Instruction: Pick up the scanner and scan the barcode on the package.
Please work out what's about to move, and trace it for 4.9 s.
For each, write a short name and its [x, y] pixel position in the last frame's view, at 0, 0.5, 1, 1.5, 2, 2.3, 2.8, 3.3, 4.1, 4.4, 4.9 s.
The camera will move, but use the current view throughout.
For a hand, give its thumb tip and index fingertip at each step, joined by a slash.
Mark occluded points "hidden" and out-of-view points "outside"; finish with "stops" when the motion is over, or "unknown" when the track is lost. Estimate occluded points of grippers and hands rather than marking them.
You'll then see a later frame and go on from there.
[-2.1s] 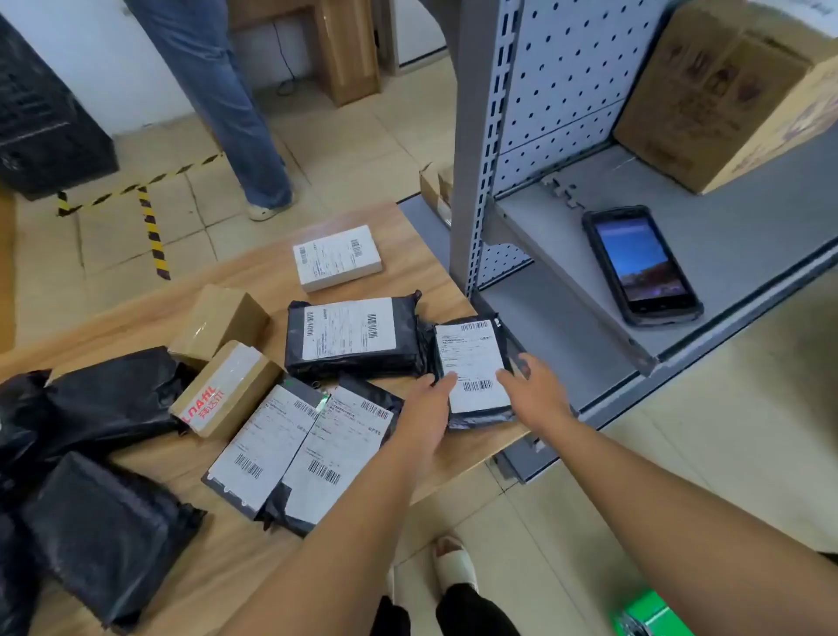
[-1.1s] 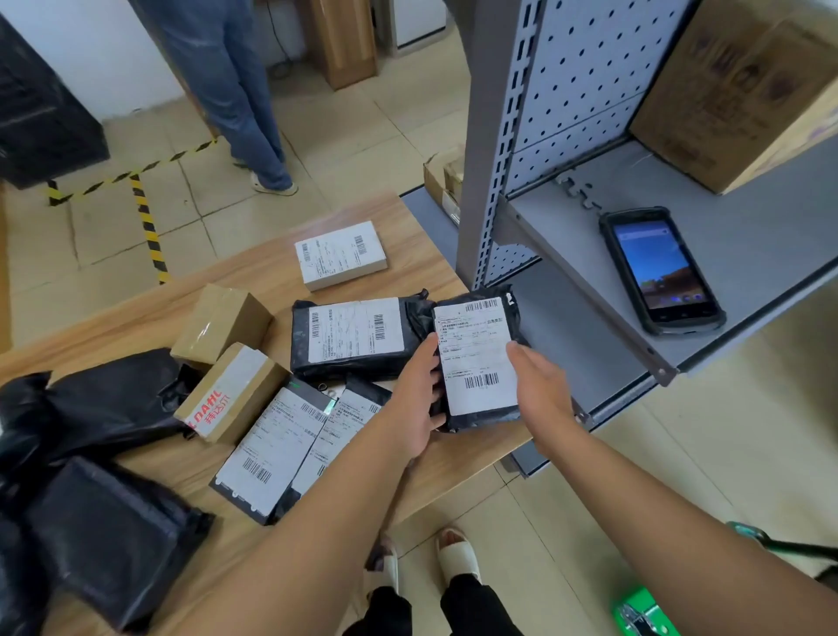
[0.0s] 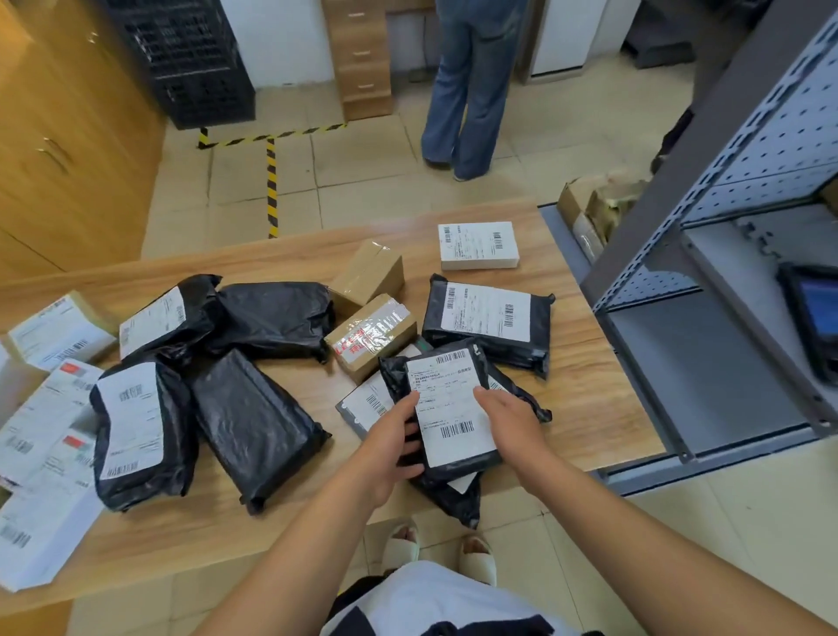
small black plastic package with white label: [449, 408] [470, 402] [494, 401] [502, 419] [502, 419] [502, 419] [502, 419] [502, 419] [458, 397] stops
black handheld scanner: [814, 321] [814, 321] [814, 321] [823, 312] [641, 369] [581, 436] [562, 499] [565, 468] [569, 476] [569, 492] [586, 502]
left hand: [420, 388]/[429, 404] [440, 385]/[439, 395] [462, 385]/[454, 388] [418, 364]/[399, 360] [566, 324]/[558, 307] [555, 362]/[529, 349] [531, 419]/[501, 406] [434, 403]/[425, 399] [439, 409]/[434, 406] stops
right hand: [477, 387]/[467, 402] [536, 353]/[542, 340] [775, 319]/outside [792, 327]/outside [642, 396]/[635, 327] [595, 470]/[570, 396] [557, 500]/[517, 482] [539, 472]/[531, 449] [520, 489]/[565, 472] [519, 496]/[566, 481] [533, 504]/[581, 496]

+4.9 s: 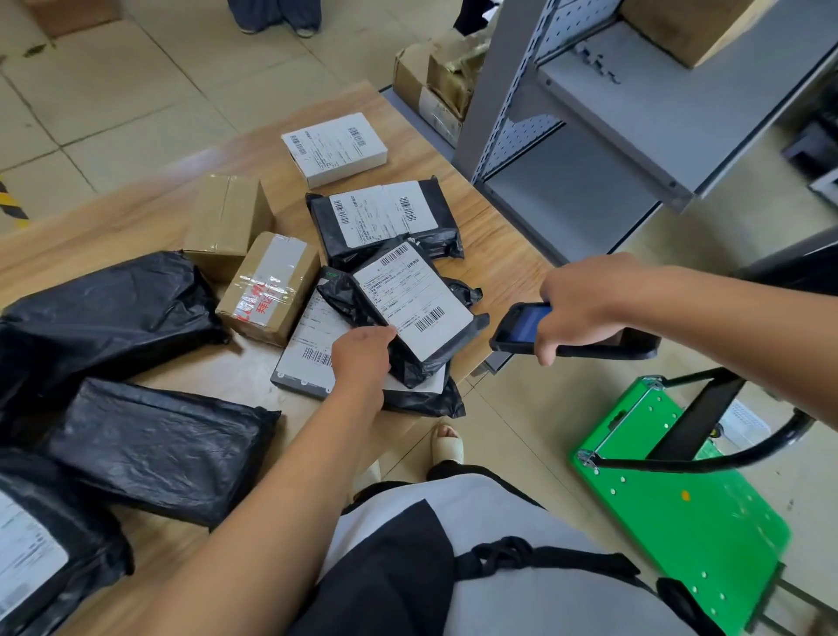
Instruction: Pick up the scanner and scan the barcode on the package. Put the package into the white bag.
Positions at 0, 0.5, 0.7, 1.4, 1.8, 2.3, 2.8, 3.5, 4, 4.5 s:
small black plastic package with white label: [411, 304] [422, 300] [430, 301] [401, 399] outside outside outside outside outside outside
black handheld scanner: [571, 333] [566, 326] [555, 324] [449, 362] outside outside outside outside outside outside
left hand: [391, 328]/[386, 331] [395, 325]/[391, 329] [390, 329]/[391, 331] [357, 444]/[357, 451] outside outside outside outside outside outside
right hand: [529, 358]/[561, 332] [545, 330]/[535, 314] [534, 323]/[531, 304] [447, 364]/[410, 357] outside outside outside unknown

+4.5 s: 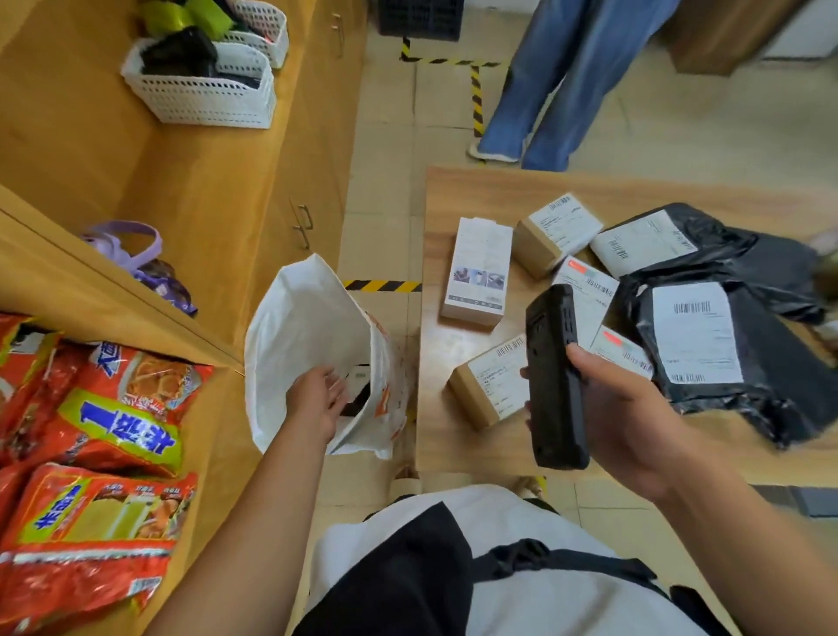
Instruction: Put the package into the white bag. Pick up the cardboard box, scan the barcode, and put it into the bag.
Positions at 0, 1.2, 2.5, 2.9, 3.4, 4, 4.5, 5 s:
black handheld scanner: [557, 376] [732, 391] [670, 407] [644, 417] [653, 429] [645, 433] [519, 386] [505, 384]
small cardboard box with barcode label: [492, 382] [519, 411] [503, 372] [506, 374] [505, 377] [503, 373] [380, 328] [294, 344]
left hand: [334, 368]/[334, 369] [511, 423]/[502, 397] [486, 373]/[471, 350] [487, 374]/[482, 347] [485, 374]/[483, 344] [488, 412]/[475, 342] [383, 376]/[339, 330] [313, 373]/[256, 359]
right hand: [558, 362]/[533, 351] [760, 379]/[681, 373] [636, 414]/[640, 368] [594, 427]/[623, 387] [599, 434]/[644, 407] [598, 429]/[620, 412] [493, 368]/[510, 345] [481, 370]/[496, 347]

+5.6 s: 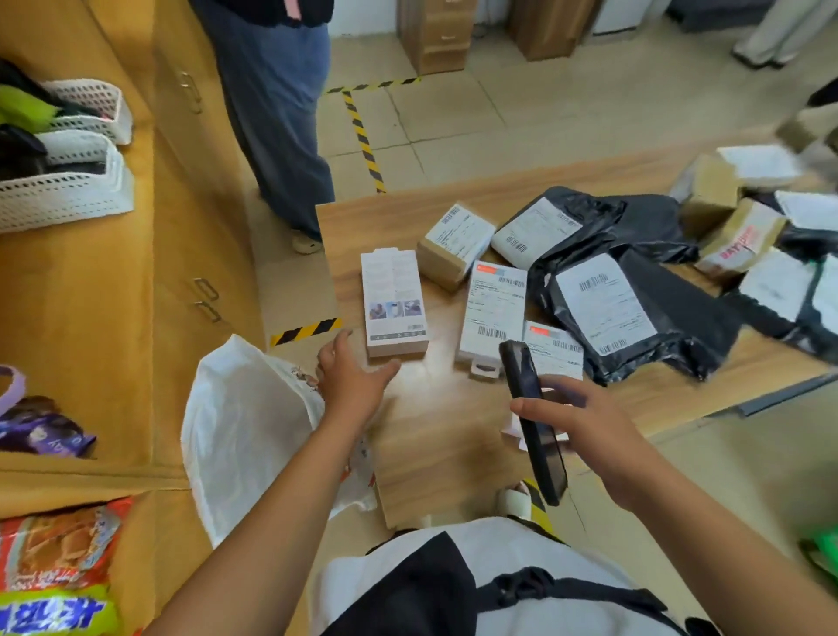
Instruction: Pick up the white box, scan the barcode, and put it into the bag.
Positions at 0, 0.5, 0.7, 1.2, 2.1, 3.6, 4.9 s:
black handheld scanner: [533, 421] [618, 452] [638, 450] [649, 417] [673, 458] [624, 430] [603, 452]
white box with product pictures and label: [394, 302] [394, 290] [394, 291] [426, 364] [477, 472] [451, 414] [447, 400]
left hand: [395, 358]/[351, 327] [437, 331]/[376, 303] [432, 332]/[379, 303] [438, 396]/[416, 380] [507, 522]/[471, 496] [442, 415]/[420, 403] [415, 392]/[397, 362]
right hand: [515, 406]/[516, 383] [599, 424]/[605, 401] [619, 423]/[623, 401] [628, 401]/[629, 385] [660, 451]/[633, 418] [612, 419]/[595, 387] [556, 473]/[574, 424]

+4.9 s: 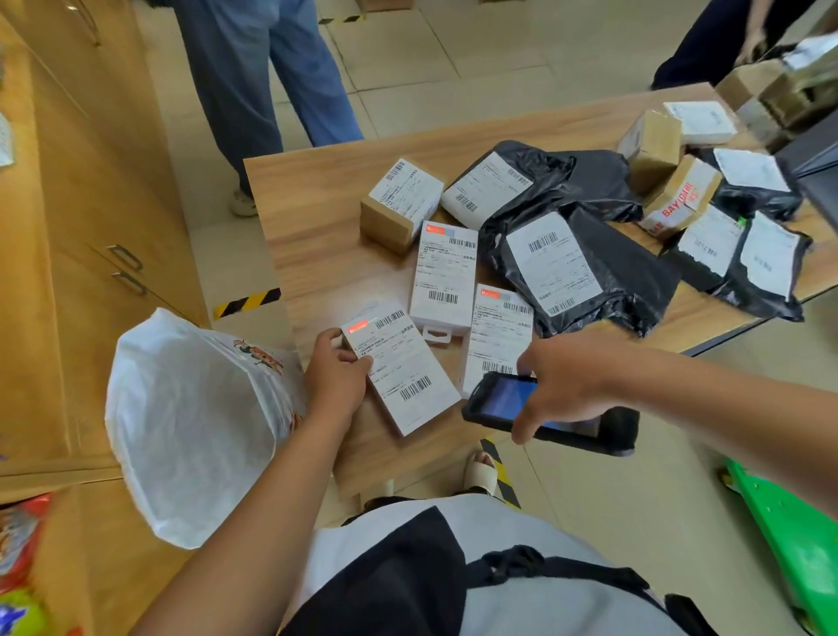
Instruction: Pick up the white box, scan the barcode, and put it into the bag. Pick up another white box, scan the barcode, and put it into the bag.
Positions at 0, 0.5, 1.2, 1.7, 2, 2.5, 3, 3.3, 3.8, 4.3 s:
black handheld scanner: [550, 413] [556, 420] [561, 415] [555, 388] [556, 381] [523, 409] [456, 398] [418, 401] [402, 418] [425, 409]
white box with product pictures and label: [399, 367] [400, 366] [394, 370] [387, 372] [385, 369] [330, 432] [185, 453] [158, 438] [193, 422] [228, 437]
left hand: [366, 361]/[346, 331] [365, 358]/[344, 329] [358, 358]/[344, 324] [403, 374]/[359, 335] [421, 415]/[346, 377] [381, 471]/[304, 457] [253, 475]/[170, 476] [220, 463]/[148, 457] [225, 436]/[152, 438] [229, 440]/[214, 424]
right hand: [504, 437]/[524, 387] [512, 443]/[545, 399] [514, 437]/[543, 398] [523, 384]/[533, 365] [533, 372]/[532, 345] [504, 405]/[488, 363] [432, 394]/[429, 343] [385, 406]/[397, 349] [376, 416]/[390, 369] [399, 405]/[411, 358]

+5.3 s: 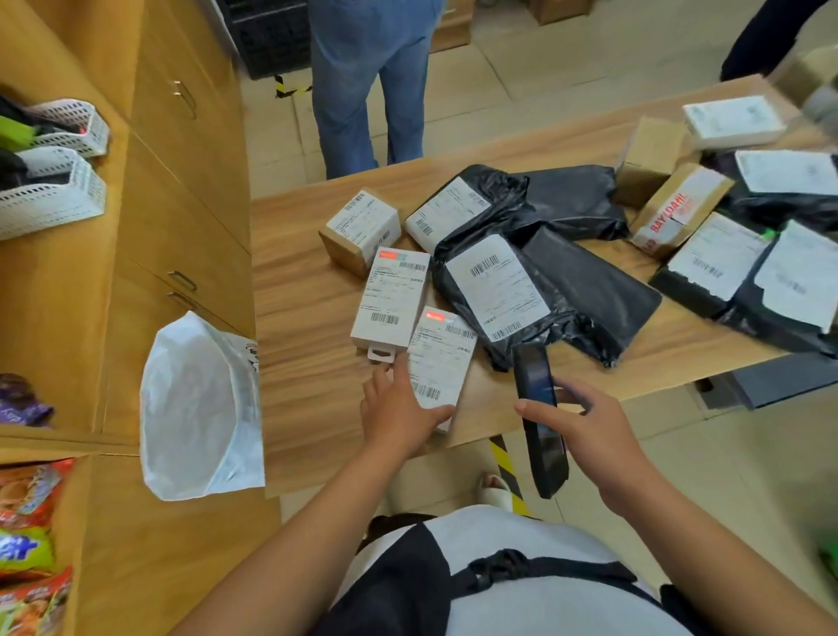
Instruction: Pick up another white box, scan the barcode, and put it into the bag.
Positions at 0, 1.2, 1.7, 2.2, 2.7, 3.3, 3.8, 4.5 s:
black handheld scanner: [540, 418] [462, 422] [405, 407] [369, 406] [371, 408] [383, 414] [376, 407] [382, 371]
white box with hang tab and label: [436, 363] [316, 420] [320, 420] [330, 417] [330, 419] [326, 420] [317, 422] [313, 408]
left hand: [452, 405]/[402, 350] [348, 447]/[279, 418] [299, 440]/[264, 404] [287, 409]/[276, 377] [289, 400]/[284, 367] [287, 396]/[285, 361] [287, 392]/[292, 358] [347, 440]/[282, 395]
right hand: [516, 398]/[541, 367] [432, 417]/[447, 364] [375, 404]/[398, 357] [322, 421]/[366, 384] [328, 419]/[372, 395] [341, 419]/[386, 405] [335, 405]/[373, 375] [352, 364]/[380, 329]

